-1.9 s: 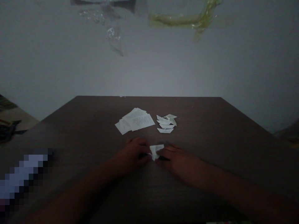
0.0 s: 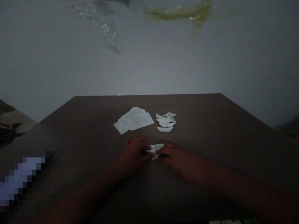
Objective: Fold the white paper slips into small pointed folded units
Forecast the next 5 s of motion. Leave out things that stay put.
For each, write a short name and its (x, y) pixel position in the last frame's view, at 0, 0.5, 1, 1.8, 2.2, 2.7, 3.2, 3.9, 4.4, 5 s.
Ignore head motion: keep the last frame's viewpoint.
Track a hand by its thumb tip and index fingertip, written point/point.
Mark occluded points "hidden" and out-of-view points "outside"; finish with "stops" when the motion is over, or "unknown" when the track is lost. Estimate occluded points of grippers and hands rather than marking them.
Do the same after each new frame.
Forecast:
folded white paper slip: (155, 150) (154, 150) (154, 149) (153, 149) (153, 149) (152, 150) (155, 146) (154, 157) (155, 159) (155, 156)
left hand: (148, 154)/(150, 152) (149, 154)/(151, 152) (149, 157)/(151, 154) (148, 156)/(152, 155) (146, 155)/(150, 151) (140, 150)/(147, 148) unknown
right hand: (164, 164)/(155, 164) (163, 165)/(156, 164) (163, 163)/(153, 164) (163, 164)/(152, 163) (163, 163)/(154, 165) (163, 163)/(153, 163) (159, 168)/(152, 165) (161, 161)/(159, 161) (160, 164)/(158, 161) (159, 155)/(156, 157)

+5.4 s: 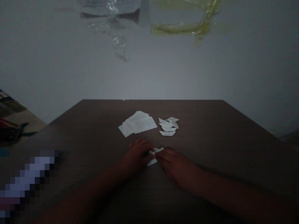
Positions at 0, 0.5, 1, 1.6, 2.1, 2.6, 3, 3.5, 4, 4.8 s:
folded white paper slip: (154, 157) (155, 158) (157, 154) (158, 156) (159, 160) (162, 145) (155, 155) (157, 157) (158, 156) (157, 152)
left hand: (149, 157)/(154, 153) (146, 160)/(156, 153) (151, 162)/(156, 155) (151, 162)/(156, 153) (152, 165)/(162, 149) (148, 157)/(156, 141) (153, 167)/(158, 155) (152, 164)/(157, 157) (149, 162)/(158, 158) (150, 155)/(150, 158)
right hand: (161, 165)/(153, 161) (163, 164)/(157, 159) (161, 166)/(153, 161) (167, 152)/(162, 149) (162, 153)/(164, 153) (167, 152)/(162, 153) (163, 166)/(152, 158) (164, 160)/(155, 157) (162, 162)/(157, 161) (164, 151)/(162, 153)

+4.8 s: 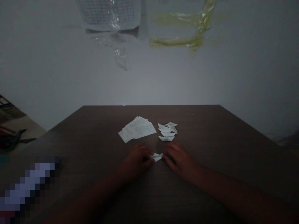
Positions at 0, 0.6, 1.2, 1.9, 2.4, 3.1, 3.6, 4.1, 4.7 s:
folded white paper slip: (157, 157) (152, 157) (151, 157) (152, 156) (151, 157) (153, 158) (153, 157) stops
left hand: (150, 160)/(150, 164) (148, 160)/(147, 162) (149, 158)/(142, 162) (148, 159)/(144, 162) (146, 163)/(152, 156) (147, 164)/(152, 163) (148, 161)/(151, 163) (147, 165)/(152, 160) (147, 166)/(152, 160)
right hand: (164, 156)/(161, 159) (162, 171)/(150, 164) (161, 171)/(150, 162) (159, 174)/(151, 162) (160, 173)/(151, 162) (159, 178)/(150, 166) (160, 177)/(148, 167) (163, 172)/(152, 164) (166, 156)/(161, 150)

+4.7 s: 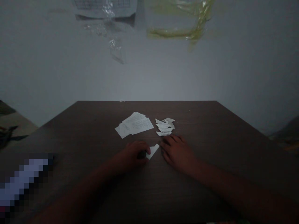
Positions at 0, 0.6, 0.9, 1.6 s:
folded white paper slip: (152, 151) (154, 154) (154, 155) (155, 160)
left hand: (144, 161)/(149, 155) (144, 161)/(152, 153) (144, 161)/(152, 154) (150, 164)/(156, 159)
right hand: (163, 151)/(158, 146) (158, 158)/(154, 153) (159, 158)/(156, 153) (158, 166)/(153, 158)

